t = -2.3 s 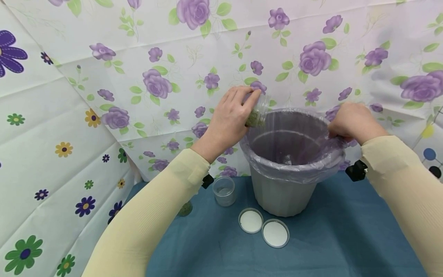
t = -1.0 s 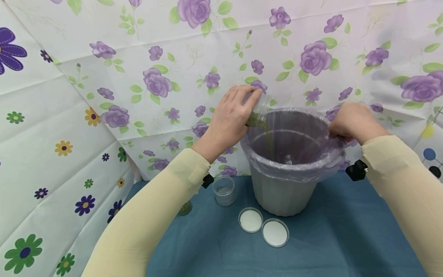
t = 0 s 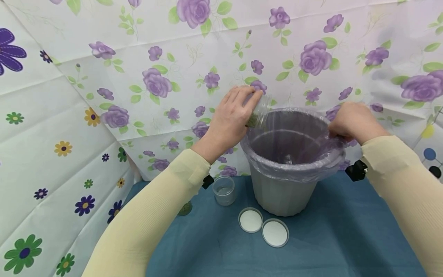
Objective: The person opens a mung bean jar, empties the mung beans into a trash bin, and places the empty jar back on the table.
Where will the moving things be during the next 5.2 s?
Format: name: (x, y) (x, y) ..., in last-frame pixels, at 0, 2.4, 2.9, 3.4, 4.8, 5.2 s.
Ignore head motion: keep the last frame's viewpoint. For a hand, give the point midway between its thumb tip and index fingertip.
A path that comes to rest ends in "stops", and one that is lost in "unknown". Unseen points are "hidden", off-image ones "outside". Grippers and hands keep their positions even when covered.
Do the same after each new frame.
wide clear plastic jar: (256, 111) (260, 114) (262, 113) (263, 114) (268, 120) (266, 118)
left hand: (248, 104) (258, 99) (261, 101) (261, 103) (265, 109) (262, 109)

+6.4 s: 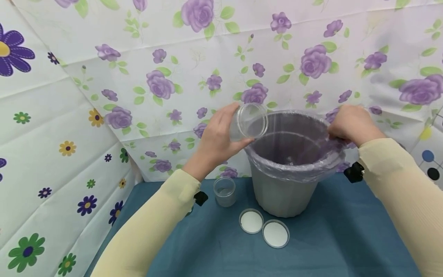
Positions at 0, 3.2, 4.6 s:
wide clear plastic jar: (249, 122) (217, 211) (216, 209)
left hand: (243, 123) (211, 201) (208, 214)
right hand: (330, 134) (326, 138) (281, 220)

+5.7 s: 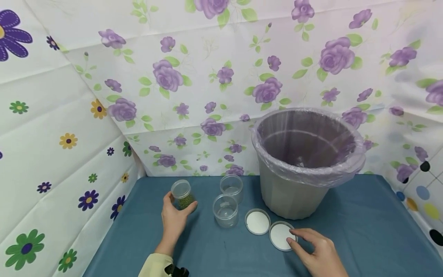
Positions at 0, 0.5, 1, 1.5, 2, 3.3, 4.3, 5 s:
small clear jar of mung beans: (183, 196) (183, 196) (181, 197) (196, 202) (238, 222) (250, 240) (249, 240) (248, 245)
translucent gray screw lid: (181, 188) (180, 188) (178, 190) (192, 193) (242, 213) (264, 237) (264, 237) (264, 245)
left hand: (182, 194) (186, 195) (186, 195) (202, 198) (238, 218) (254, 238) (252, 238) (253, 244)
right hand: (283, 232) (281, 232) (280, 229) (275, 222) (262, 217) (256, 233) (253, 233) (253, 240)

